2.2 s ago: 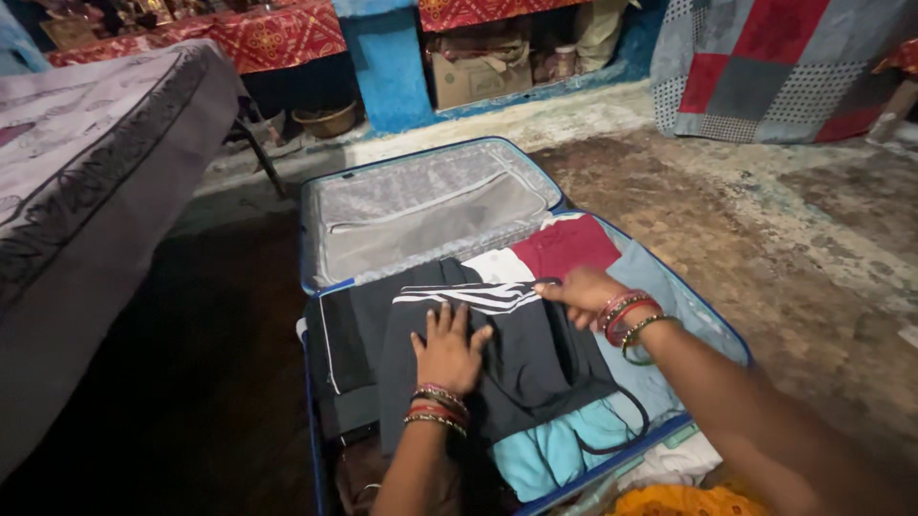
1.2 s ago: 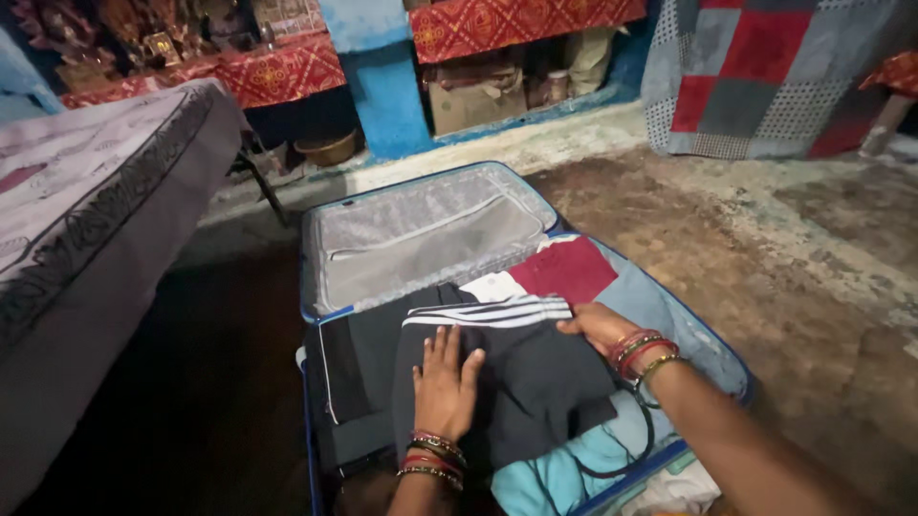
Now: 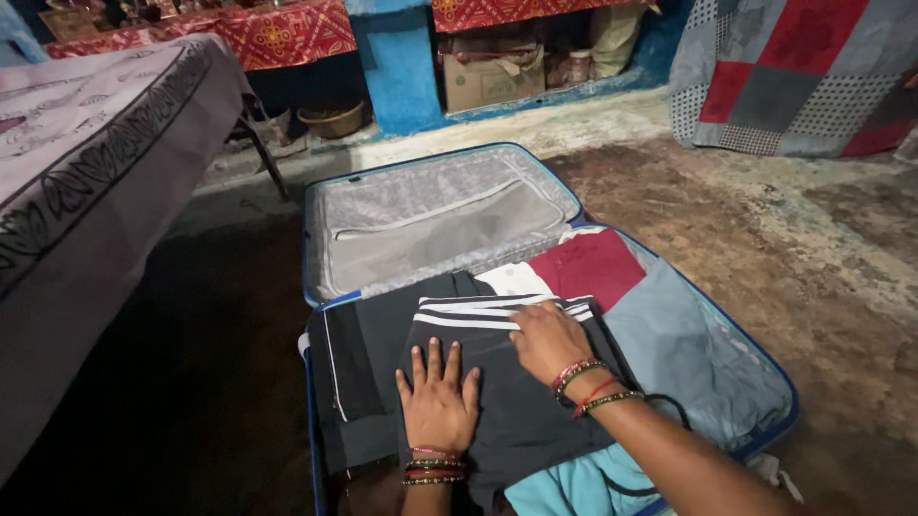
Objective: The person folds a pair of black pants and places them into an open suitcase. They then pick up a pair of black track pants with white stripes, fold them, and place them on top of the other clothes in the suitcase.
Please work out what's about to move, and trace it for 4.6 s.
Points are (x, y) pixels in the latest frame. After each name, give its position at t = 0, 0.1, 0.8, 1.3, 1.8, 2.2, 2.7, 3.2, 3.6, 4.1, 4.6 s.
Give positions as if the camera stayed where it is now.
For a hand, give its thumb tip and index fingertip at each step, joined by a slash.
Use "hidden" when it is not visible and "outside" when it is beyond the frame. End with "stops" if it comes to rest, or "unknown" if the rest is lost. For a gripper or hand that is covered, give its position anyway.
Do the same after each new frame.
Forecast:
black track pants with white stripes: (509, 390) (507, 388) (504, 389) (503, 391) (502, 391) (502, 393) (507, 391) (515, 390) (509, 385) (521, 375) (528, 379)
left hand: (475, 372)/(452, 344) (471, 372)/(452, 344) (465, 385)/(460, 377) (454, 380)/(451, 376) (452, 380)/(449, 378) (455, 383)/(451, 372) (479, 362)/(460, 336) (422, 351)/(396, 364) (438, 355)/(408, 354) (451, 328)/(431, 332) (455, 344)/(418, 360)
right hand: (514, 345)/(514, 321) (522, 346)/(522, 306) (533, 349)/(539, 312) (533, 350)/(539, 313) (533, 349)/(539, 313) (533, 350)/(539, 315) (543, 345)/(543, 313) (565, 326)/(603, 285) (554, 330)/(577, 278) (483, 388)/(486, 331) (542, 356)/(541, 322)

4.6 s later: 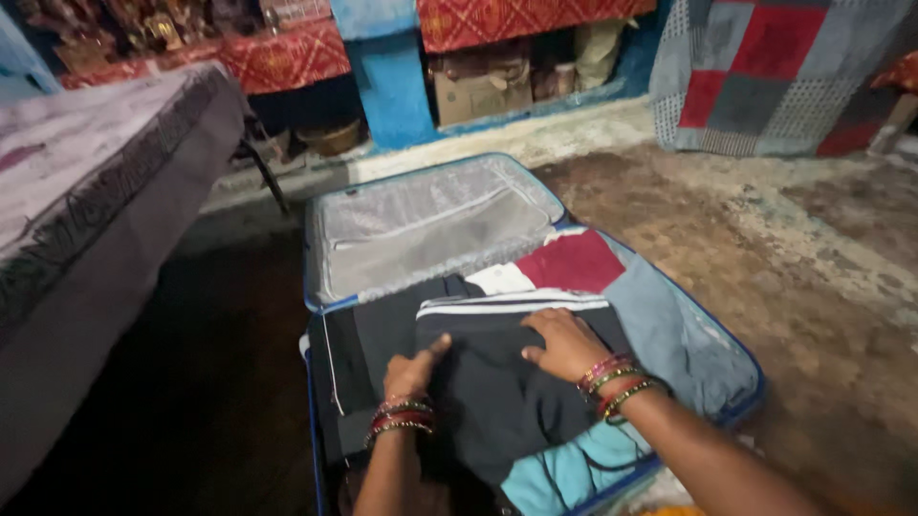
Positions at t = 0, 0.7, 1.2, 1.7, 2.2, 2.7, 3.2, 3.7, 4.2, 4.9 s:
black track pants with white stripes: (514, 376) (493, 323) (518, 284) (529, 326) (526, 324) (527, 327) (529, 339) (527, 341) (533, 341) (536, 336)
left hand: (445, 345)/(412, 362) (442, 283)/(454, 286) (452, 321)/(438, 295) (485, 329)/(472, 342) (468, 322)/(435, 303) (498, 294)/(476, 268) (496, 292)/(472, 276) stops
right hand: (525, 354)/(524, 323) (521, 333)/(533, 298) (556, 233)/(553, 215) (562, 294)/(571, 290) (567, 295)/(576, 258) (507, 276)/(512, 245) (508, 277)/(518, 259) (521, 265)/(539, 243) (531, 272)/(546, 245) (535, 285)/(545, 255)

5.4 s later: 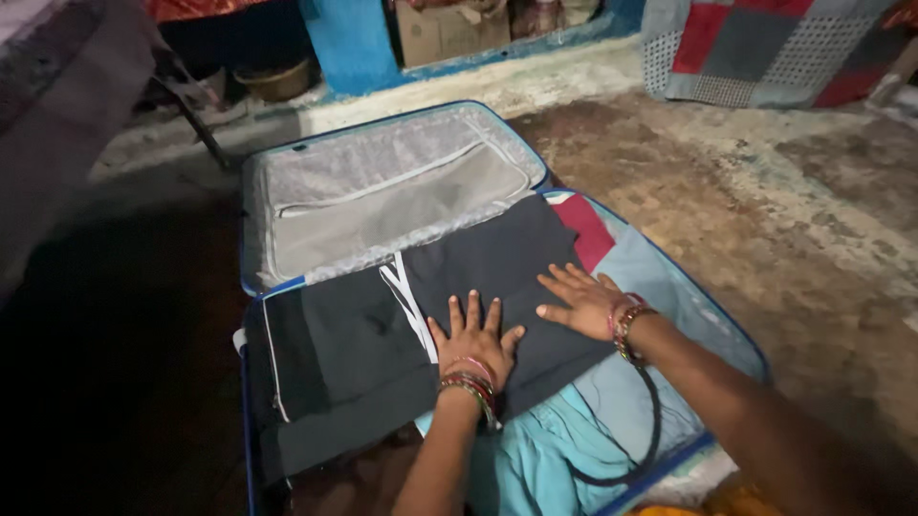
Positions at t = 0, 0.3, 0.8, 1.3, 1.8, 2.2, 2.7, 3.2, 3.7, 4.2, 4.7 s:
black track pants with white stripes: (502, 294) (494, 297) (502, 304) (493, 298) (502, 296) (499, 298) (507, 304) (497, 303) (506, 313) (505, 316) (500, 318)
left hand: (521, 328)/(495, 295) (524, 355)/(496, 314) (538, 419)/(515, 331) (520, 383)/(501, 322) (527, 401)/(512, 334) (535, 404)/(511, 334) (501, 318)/(474, 291) (473, 291)/(448, 260) (458, 284)/(431, 257) stops
right hand: (541, 314)/(544, 276) (552, 322)/(554, 289) (586, 384)/(554, 296) (574, 385)/(547, 293) (595, 346)/(543, 321) (603, 351)/(542, 320) (506, 321)/(505, 282) (502, 256)/(512, 219) (488, 249)/(499, 225) (494, 233)/(525, 202) (496, 249)/(516, 219)

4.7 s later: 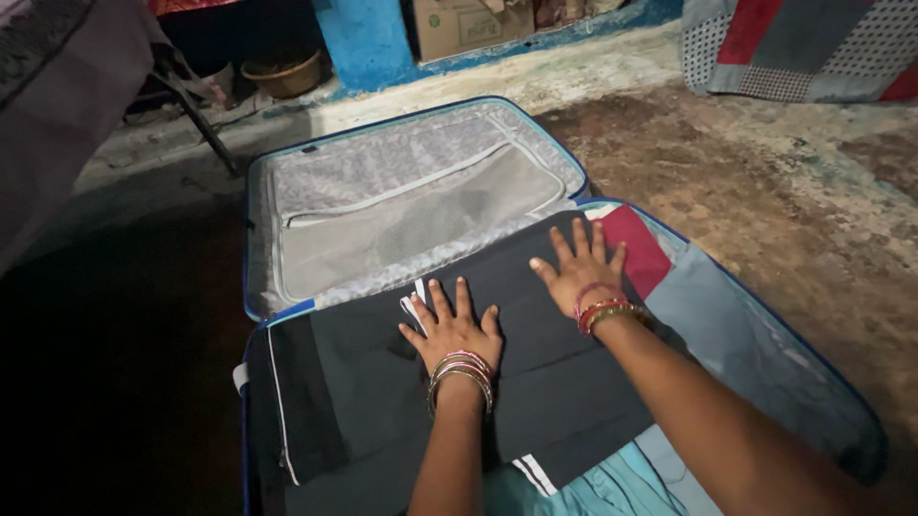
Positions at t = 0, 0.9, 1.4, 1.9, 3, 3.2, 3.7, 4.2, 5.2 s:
black track pants with white stripes: (538, 344) (539, 334) (531, 341) (532, 334) (563, 337) (569, 335) (575, 334) (559, 334) (555, 335)
light grey suitcase strap: (240, 376) (240, 376) (240, 376) (240, 376) (240, 376) (240, 376) (240, 376) (234, 408) (216, 507)
left hand: (491, 310)/(457, 278) (498, 373)/(457, 334) (482, 372)/(441, 334) (471, 308)/(438, 276) (479, 322)/(454, 285) (403, 316)/(365, 285) (373, 343)/(323, 316) (324, 351)/(285, 314) (232, 380)/(239, 396)
right hand: (533, 262)/(554, 227) (596, 336)/(611, 299) (540, 326)/(558, 274) (536, 248)/(547, 212) (467, 298)/(479, 268) (470, 299)/(481, 268) (469, 293)/(484, 262) (373, 382)/(379, 334) (407, 405)/(413, 361)

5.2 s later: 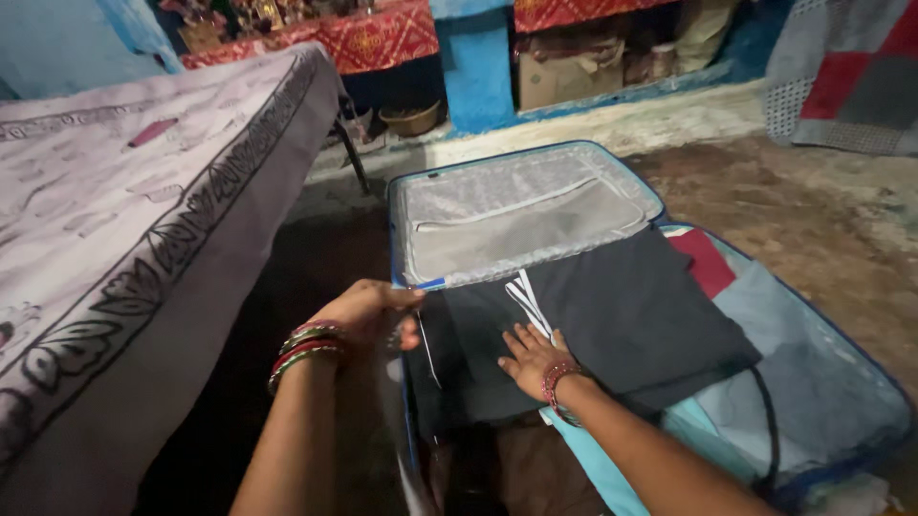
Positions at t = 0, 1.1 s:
light grey suitcase strap: (397, 376) (519, 349)
left hand: (420, 295)/(417, 309) (517, 341)/(517, 353)
right hand: (503, 363)/(507, 335) (543, 357)/(543, 340)

